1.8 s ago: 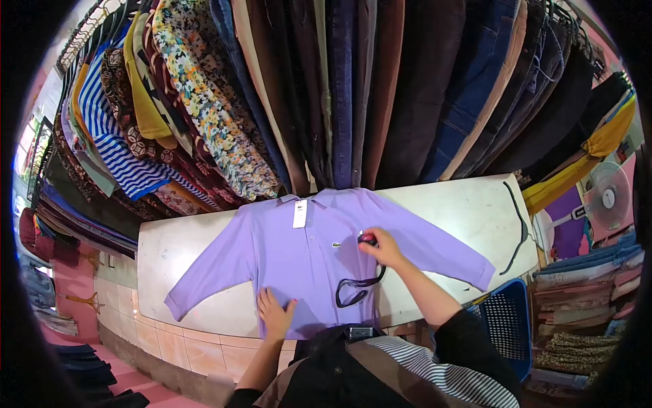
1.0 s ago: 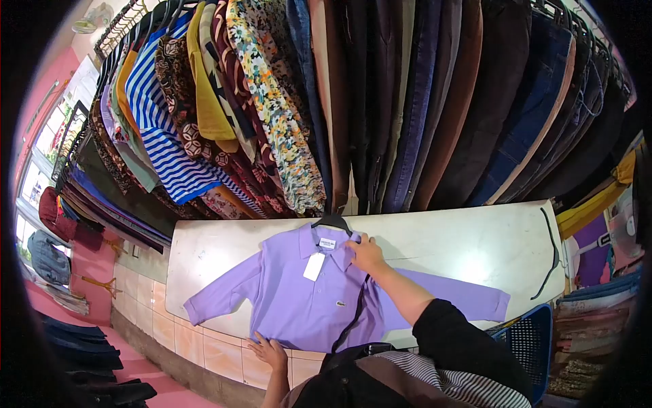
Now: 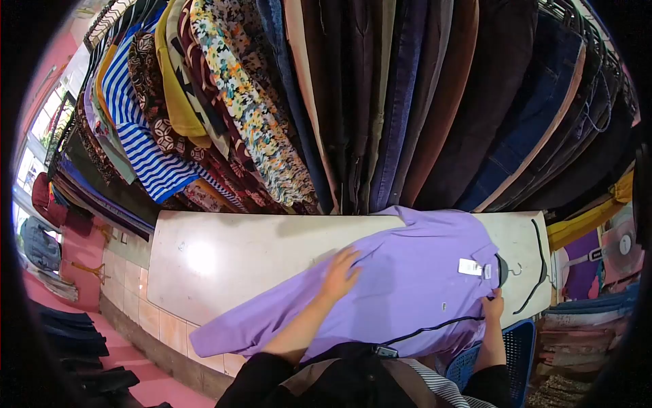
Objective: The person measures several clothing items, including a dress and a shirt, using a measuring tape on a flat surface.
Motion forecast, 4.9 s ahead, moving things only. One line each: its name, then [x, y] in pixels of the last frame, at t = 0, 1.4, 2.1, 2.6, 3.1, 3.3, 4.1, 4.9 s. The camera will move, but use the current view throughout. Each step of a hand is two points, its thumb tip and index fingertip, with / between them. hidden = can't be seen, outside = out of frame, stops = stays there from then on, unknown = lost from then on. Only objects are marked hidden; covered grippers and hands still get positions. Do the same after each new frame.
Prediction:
lavender polo dress on a hanger: [397, 291] [352, 283] [352, 268] stops
pink retractable tape measure with black strap: [490, 300] [425, 301] [396, 315] [309, 303] [274, 290] [336, 284] [364, 294] [364, 296]
left hand: [361, 271]/[359, 252] [236, 276]/[209, 262] [209, 280]/[192, 270] [243, 289]/[245, 278] [246, 282]/[247, 281] [183, 266]/[184, 266] [178, 267]/[178, 266] [176, 266]/[176, 265]
right hand: [483, 299]/[494, 290] [418, 305]/[433, 280] [391, 318]/[403, 298] [300, 310]/[309, 303] [264, 295]/[269, 288] [329, 287]/[334, 282] [363, 292]/[361, 293] [364, 294]/[363, 295]

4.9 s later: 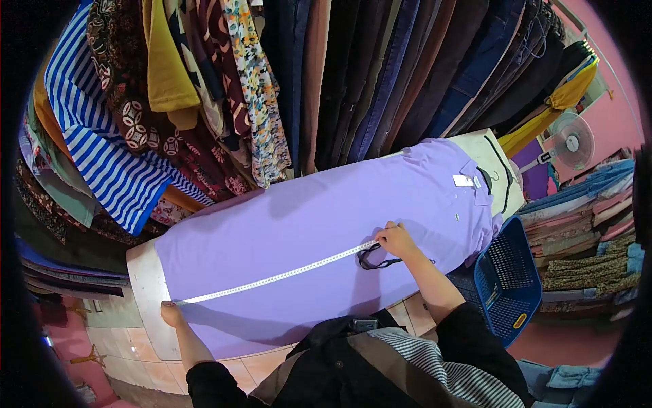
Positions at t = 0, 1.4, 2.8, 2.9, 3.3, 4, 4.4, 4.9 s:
lavender polo dress on a hanger: [331, 245] [331, 245] [331, 245] [331, 245] [331, 245] [304, 254] [298, 252] [279, 254]
pink retractable tape measure with black strap: [380, 241] [445, 206] [476, 194] [475, 195] [515, 181] [499, 185] [495, 191] [495, 191]
left hand: [171, 306]/[170, 304] [335, 284]/[320, 259] [371, 237]/[362, 216] [378, 231]/[370, 211] [392, 224]/[386, 214] [324, 278]/[319, 277] [304, 291]/[298, 290] [244, 313]/[214, 311]
right hand: [379, 239]/[378, 241] [442, 212]/[446, 203] [473, 198]/[479, 192] [473, 199]/[480, 193] [515, 180]/[518, 178] [495, 185]/[501, 179] [437, 217]/[441, 213] [426, 263]/[432, 258]

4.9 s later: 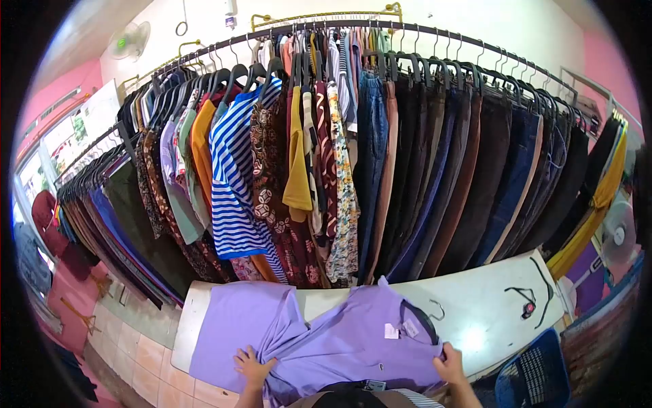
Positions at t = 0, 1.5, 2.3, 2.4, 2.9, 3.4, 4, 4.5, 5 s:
lavender polo dress on a hanger: [321, 342] [275, 224] [278, 222] [284, 226] [302, 198] [289, 195] stops
maroon leaf-print dress on a hanger: [301, 250] [301, 250] [301, 250] [301, 250] [301, 250] [301, 250] [301, 250] [333, 163] [343, 192]
left hand: [273, 363]/[248, 351] [224, 123]/[217, 106] [261, 339]/[246, 326] stops
right hand: [435, 357]/[441, 354] [256, 74]/[262, 69] [279, 131]/[284, 123] [292, 199]/[291, 200] [301, 253]/[304, 248] [266, 184]/[267, 185] [248, 179]/[261, 164] [305, 98]/[310, 96] [322, 136]/[329, 124]

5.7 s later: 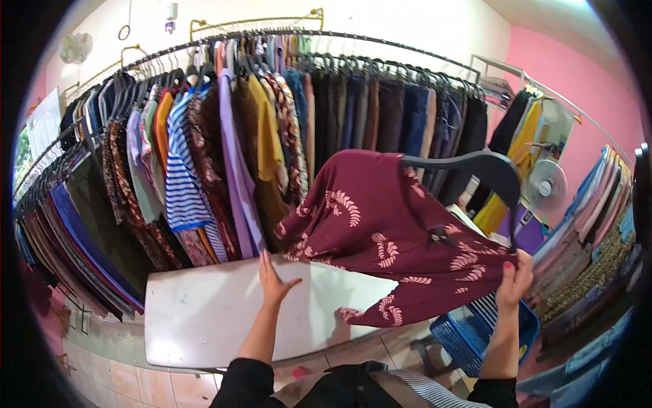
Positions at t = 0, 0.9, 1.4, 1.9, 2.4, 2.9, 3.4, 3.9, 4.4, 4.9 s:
maroon leaf-print dress on a hanger: [382, 240] [478, 351] [359, 332] [325, 318] [314, 306] [322, 309] [321, 298] [326, 294] [319, 297] [318, 302]
left hand: [300, 281]/[264, 251] [408, 379]/[414, 369] [289, 346]/[286, 339] [303, 301]/[291, 286] [287, 267]/[277, 253] [296, 278]/[285, 267] [356, 271]/[349, 258] [396, 268]/[385, 250] [398, 269]/[386, 248] [402, 269]/[390, 249]
right hand: [509, 262]/[512, 253] [578, 322]/[581, 315] [421, 267]/[424, 263] [348, 257]/[350, 254] [343, 234]/[345, 229] [399, 283]/[404, 282] [430, 266]/[436, 262] [454, 263]/[457, 260] [449, 278]/[452, 273] [460, 256]/[462, 250]

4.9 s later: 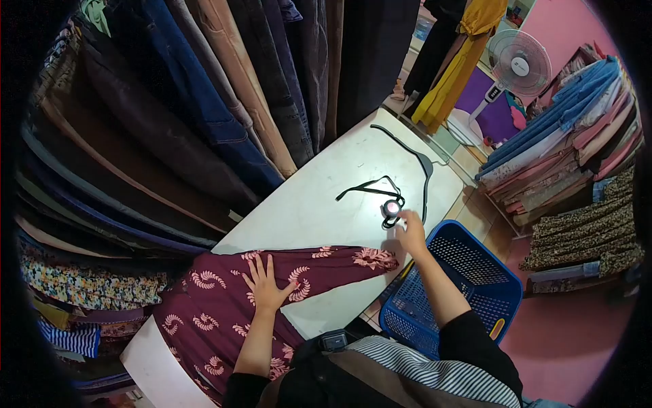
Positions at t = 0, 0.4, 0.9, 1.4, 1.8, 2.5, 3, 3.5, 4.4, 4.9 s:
pink retractable tape measure with black strap: [392, 208] [390, 212] [310, 292] [399, 261] [400, 258] [220, 321] [214, 323] stops
maroon leaf-print dress on a hanger: [229, 318] [229, 318] [229, 318] [229, 318] [229, 318] [229, 318] [225, 323] [221, 328] [235, 316] [226, 322]
left hand: [297, 285]/[268, 257] [284, 279]/[271, 262] [290, 293]/[291, 290] [219, 261]/[220, 261] [215, 262]/[215, 262] [210, 394]/[212, 394] [187, 398]/[188, 401] outside/[163, 404] [193, 407]/[191, 407] outside
right hand: [397, 227]/[400, 215] [382, 221]/[387, 205] [303, 304]/[309, 289] [389, 268]/[399, 259] [388, 265]/[396, 259] [220, 332]/[216, 320] [214, 334]/[212, 323] stops

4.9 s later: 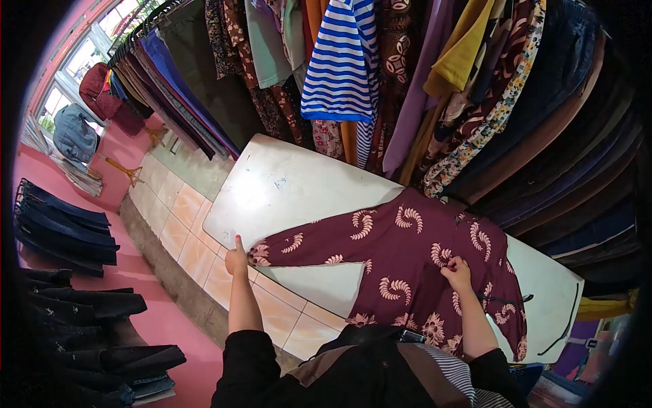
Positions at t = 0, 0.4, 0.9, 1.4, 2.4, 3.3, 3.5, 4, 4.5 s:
pink retractable tape measure with black strap: [450, 266] [448, 265] [350, 263] [410, 213] [498, 304] [486, 282] [484, 260] [452, 259] [493, 307]
maroon leaf-print dress on a hanger: [426, 267] [423, 267] [428, 272] [428, 272] [428, 272] [425, 273] [409, 277] [385, 280] [413, 286]
left hand: [241, 236]/[240, 252] [251, 252]/[243, 250] [336, 270]/[339, 267] [248, 258]/[248, 262] [361, 261]/[359, 263] [402, 322]/[370, 291] [373, 326]/[345, 292] [324, 307]/[305, 292] [378, 258]/[369, 241]
right hand: [443, 270]/[451, 266] [439, 270]/[446, 267] [341, 272]/[349, 257] [401, 218]/[413, 210] [494, 302]/[498, 301] [479, 289]/[482, 280] [476, 267]/[485, 256] [444, 266]/[454, 245] [484, 310]/[500, 296]

